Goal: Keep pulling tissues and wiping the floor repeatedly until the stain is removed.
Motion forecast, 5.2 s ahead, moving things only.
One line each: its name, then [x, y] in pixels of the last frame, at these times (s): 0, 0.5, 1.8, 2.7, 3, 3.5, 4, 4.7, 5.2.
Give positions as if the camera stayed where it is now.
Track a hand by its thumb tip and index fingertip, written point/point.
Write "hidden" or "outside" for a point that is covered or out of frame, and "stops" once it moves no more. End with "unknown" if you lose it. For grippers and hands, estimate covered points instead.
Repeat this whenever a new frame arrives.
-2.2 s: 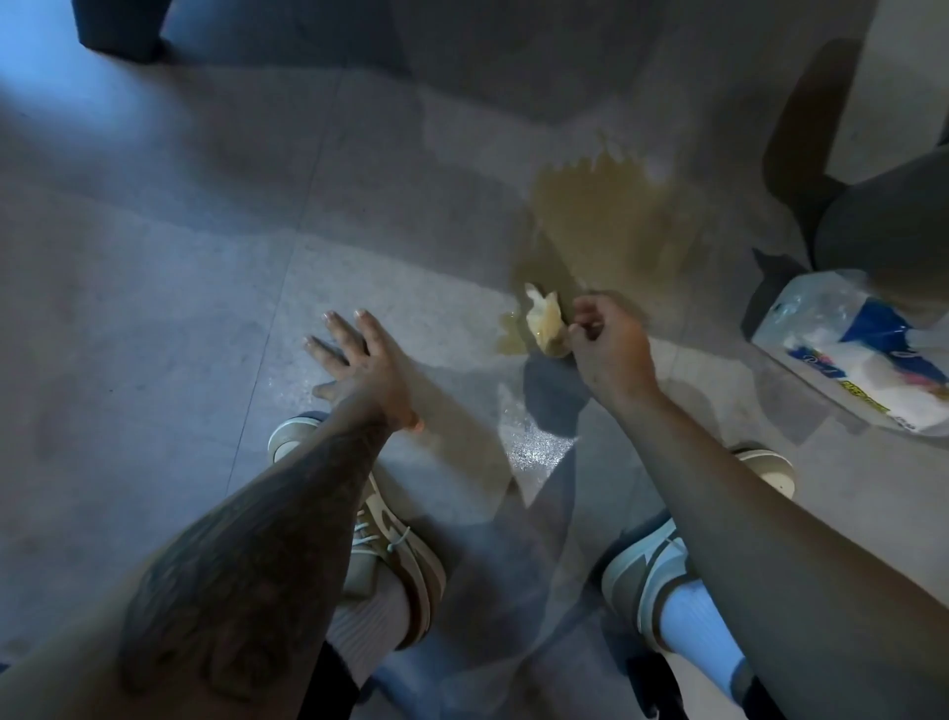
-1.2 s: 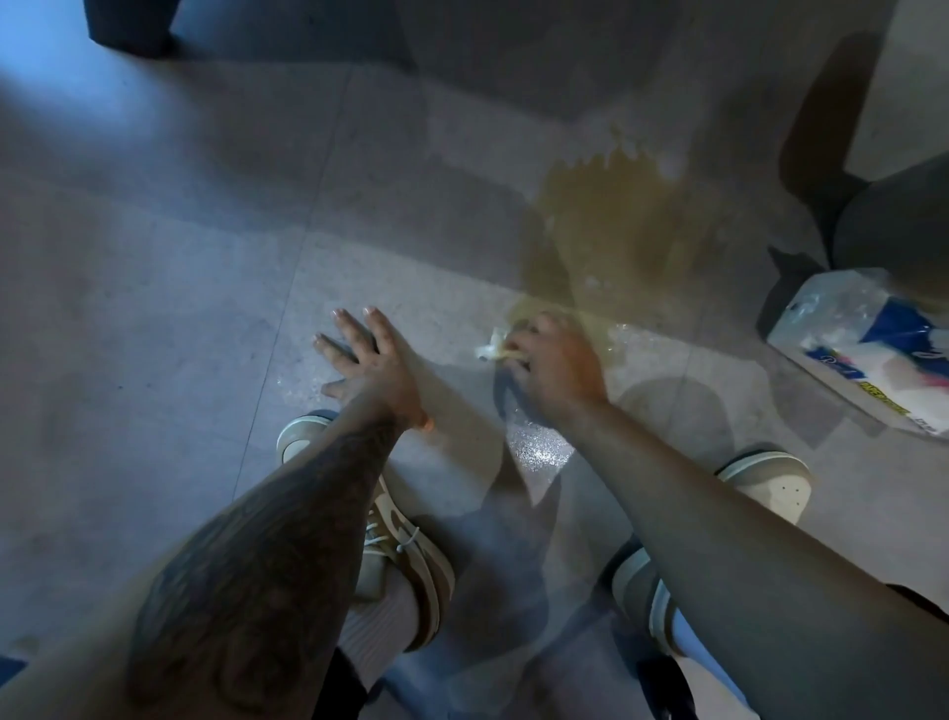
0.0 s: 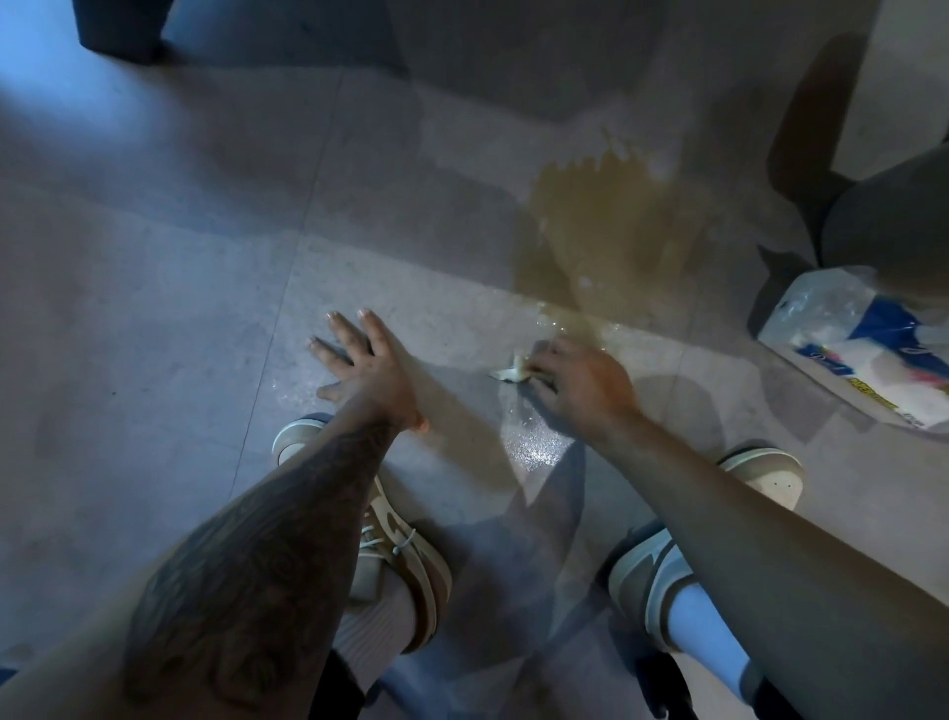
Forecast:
crumpled stained tissue wad: [517, 371] [521, 394] [743, 196] outside stops
white tissue sheet: hidden hidden hidden hidden hidden hidden outside outside [901, 252]
left hand: [428, 427]/[363, 314] [427, 428]/[362, 314] [849, 286]/[861, 151] outside outside outside/[943, 429] outside outside [867, 207]/[917, 215]
right hand: [535, 387]/[532, 376] [537, 411]/[531, 395] [946, 239]/[918, 194] outside outside outside outside outside outside

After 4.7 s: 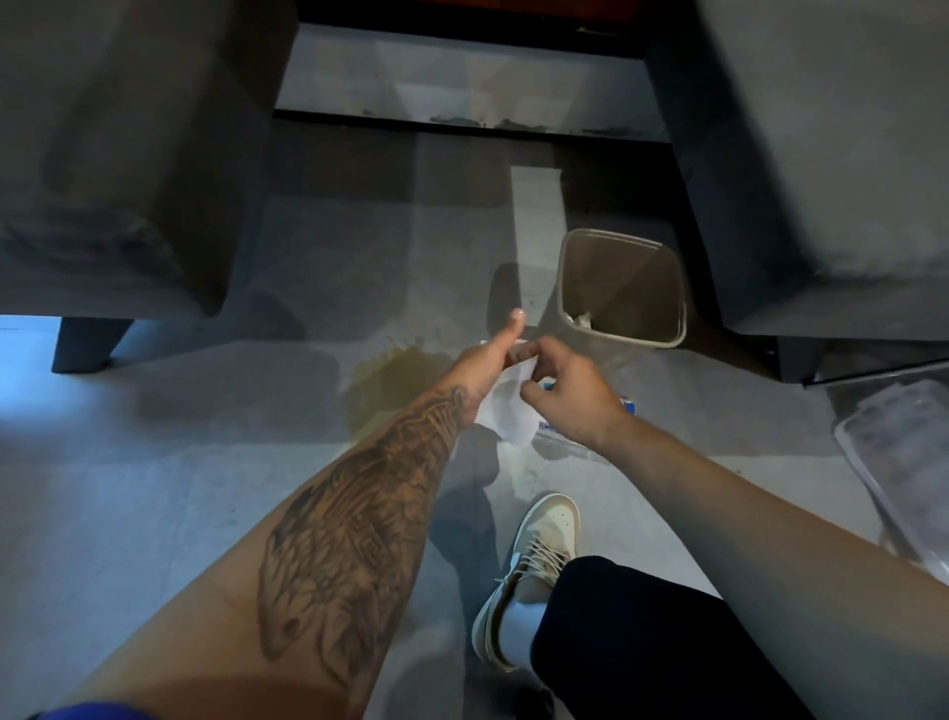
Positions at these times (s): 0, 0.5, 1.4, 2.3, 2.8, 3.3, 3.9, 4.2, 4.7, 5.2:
white tissue sheet: [510, 405] [449, 372] [435, 385] [345, 329] [313, 353] [308, 346] [289, 357] [307, 334] [327, 394] [313, 416]
white tissue sheet: hidden hidden [602, 367] [343, 319] [316, 347] [313, 342] [293, 347] [314, 301] [409, 204] [366, 233]
left hand: [535, 313]/[539, 367] [432, 359]/[438, 359] [412, 358]/[412, 358] [296, 329]/[321, 343] [155, 263]/[279, 297] [261, 331]/[282, 314] [261, 303]/[311, 326] [258, 293]/[308, 319] [253, 302]/[288, 298] [265, 314]/[277, 314]
right hand: [521, 386]/[517, 361] [563, 398]/[574, 381] [607, 339]/[614, 333] [407, 251]/[406, 211] [398, 264]/[395, 239] [372, 252]/[419, 218] [318, 275]/[336, 270] [383, 209]/[388, 215] [476, 116]/[468, 120] [452, 114]/[438, 113]

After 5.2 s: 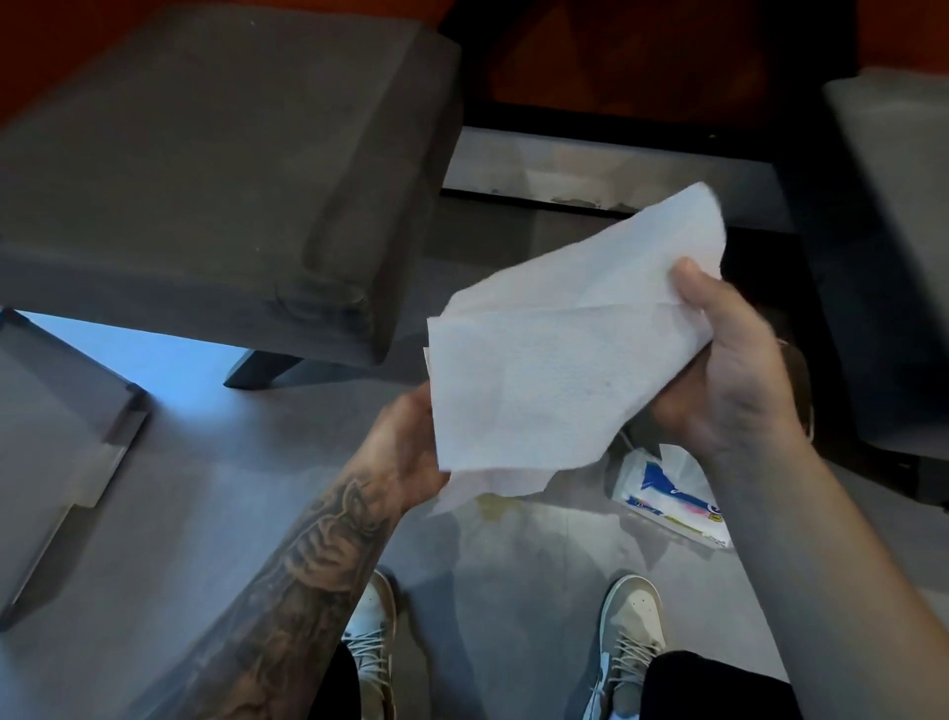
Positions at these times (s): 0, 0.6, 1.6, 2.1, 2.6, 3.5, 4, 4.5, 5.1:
white tissue sheet: [497, 478] [506, 406] [488, 418] [482, 503] [485, 455] [484, 459] [497, 459] [494, 478] [493, 478]
white tissue sheet: [571, 341] [509, 402] [488, 418] [482, 503] [485, 455] [484, 459] [497, 459] [494, 478] [493, 478]
left hand: [463, 387]/[487, 394] [386, 319]/[464, 348] [433, 419]/[435, 418] [437, 490]/[442, 499] [450, 456]/[453, 449] [439, 530]/[400, 462] stops
right hand: [668, 268]/[646, 258] [582, 350]/[572, 343] [545, 430]/[541, 419] [529, 516]/[525, 511] [524, 471]/[523, 465] [468, 488]/[472, 457] [482, 490]/[486, 459] [484, 514]/[481, 480] [499, 501]/[498, 486]

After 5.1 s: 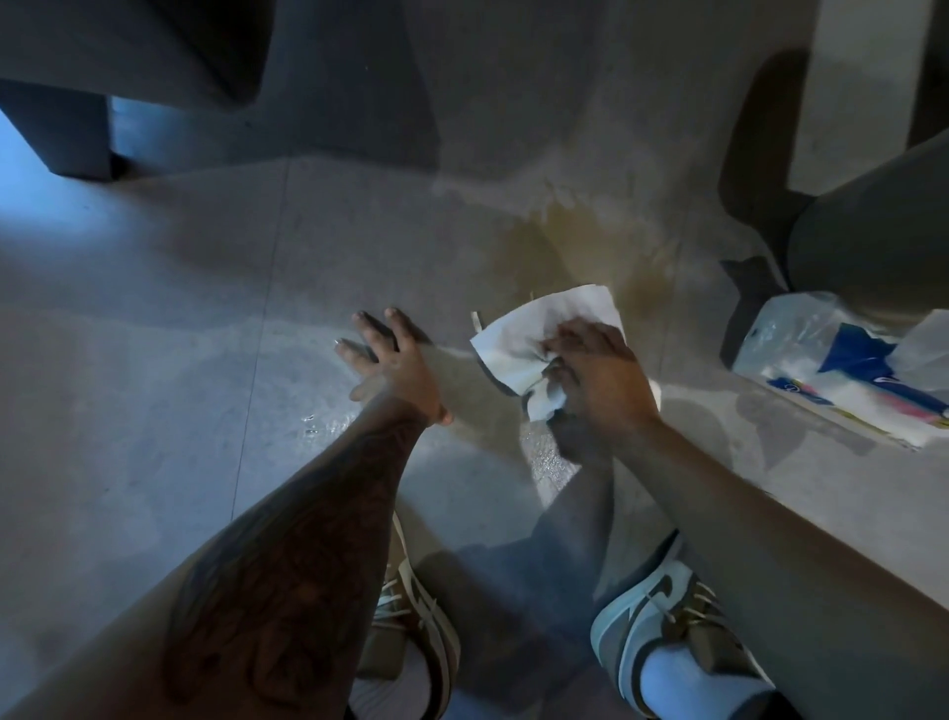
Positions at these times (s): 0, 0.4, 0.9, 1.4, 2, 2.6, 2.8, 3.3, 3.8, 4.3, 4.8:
white tissue sheet: [544, 341] [543, 319] [545, 220] [514, 269] [536, 213] [514, 357] [557, 272] [596, 226] [630, 257] [559, 341] [492, 211]
white tissue sheet: [544, 341] [543, 319] [545, 220] [514, 269] [536, 213] [514, 357] [557, 272] [596, 226] [630, 257] [559, 341] [492, 211]
right hand: [555, 384]/[551, 352] [545, 297]/[551, 276] [587, 225]/[575, 211] [525, 312]/[527, 271] [580, 191]/[561, 166] [536, 350]/[530, 340] [575, 262]/[565, 236] [627, 254]/[623, 232] [661, 261]/[652, 239] [589, 357]/[580, 335] [508, 220]/[516, 206]

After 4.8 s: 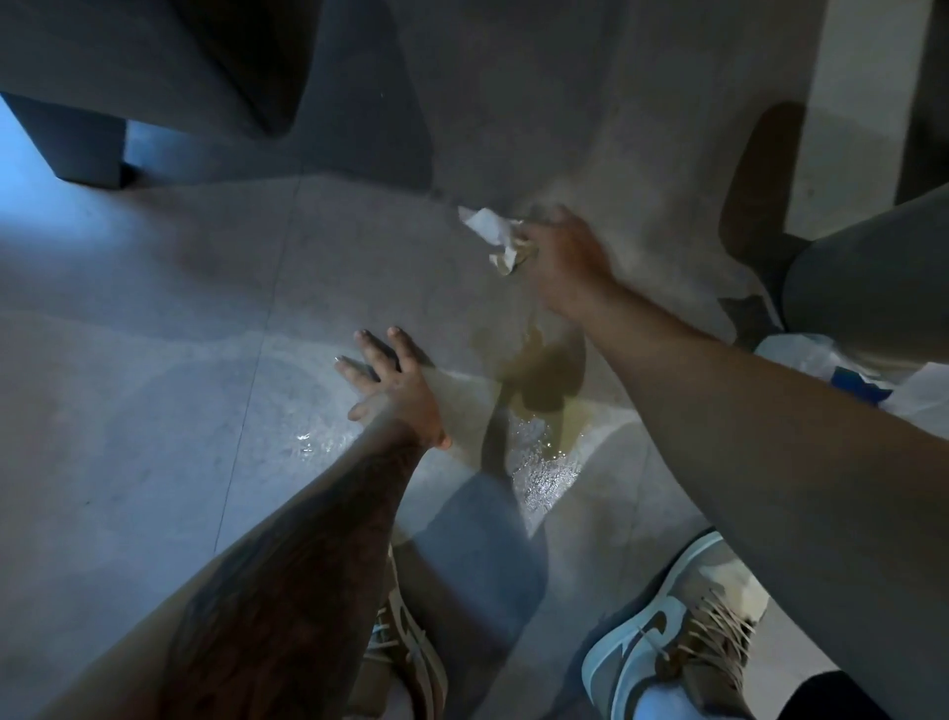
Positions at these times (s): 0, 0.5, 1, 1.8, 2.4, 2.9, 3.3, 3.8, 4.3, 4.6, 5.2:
white tissue sheet: [500, 239] [508, 401] [563, 377] [549, 410] [577, 411] [498, 374] [538, 391] [549, 404] [534, 399] [557, 370] [815, 220]
white tissue sheet: [500, 239] [508, 401] [563, 377] [549, 410] [577, 411] [498, 374] [538, 391] [549, 404] [534, 399] [557, 370] [815, 220]
left hand: [449, 442]/[391, 329] [451, 445]/[388, 330] [449, 447]/[389, 333] [450, 443]/[388, 332] [450, 445]/[389, 331] [450, 444]/[390, 331] [450, 445]/[389, 331] [449, 444]/[391, 331] [451, 444]/[389, 331] [470, 440]/[447, 384] [904, 286]/[909, 286]
right hand: [516, 249]/[523, 235] [536, 407]/[522, 393] [579, 389]/[589, 368] [554, 435]/[557, 419] [592, 442]/[584, 410] [509, 404]/[502, 377] [547, 414]/[543, 387] [564, 430]/[554, 404] [546, 421]/[534, 400] [568, 401]/[565, 380] [915, 306]/outside

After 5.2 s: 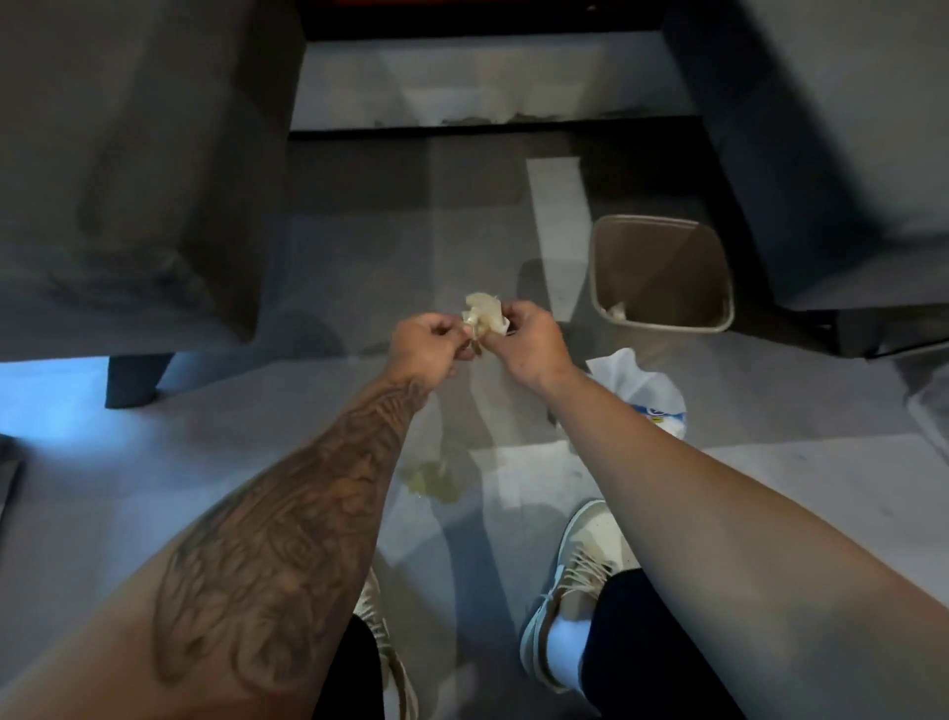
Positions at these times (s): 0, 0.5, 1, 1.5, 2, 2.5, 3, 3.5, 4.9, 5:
white tissue sheet: [483, 316] [656, 230] [622, 310] [622, 310] [622, 310] [622, 310] hidden hidden hidden hidden
white tissue sheet: [483, 316] [656, 230] [622, 310] [622, 310] [622, 310] [622, 310] hidden hidden hidden hidden
white tissue sheet: [635, 379] [635, 379] [610, 376] [597, 328] [516, 363] [474, 371] [454, 388] [390, 387] [431, 476] [431, 477]
white tissue sheet: hidden hidden hidden hidden hidden [621, 382] [608, 341] [462, 284] [426, 471] [426, 471]
left hand: [468, 331]/[469, 330] [655, 265]/[657, 227] [596, 363]/[594, 370] [600, 285]/[621, 342] [498, 339]/[508, 341] [471, 345]/[475, 351] [441, 367]/[447, 372] [362, 356]/[381, 362] [392, 467]/[397, 461] [393, 467]/[398, 460]
right hand: [479, 336]/[485, 321] [675, 243]/[688, 223] [631, 388]/[642, 377] [613, 335]/[617, 345] [593, 375]/[603, 372] [616, 404]/[630, 403] [642, 303]/[618, 296] [480, 270]/[450, 219] [454, 462]/[478, 444] [459, 459]/[475, 433]

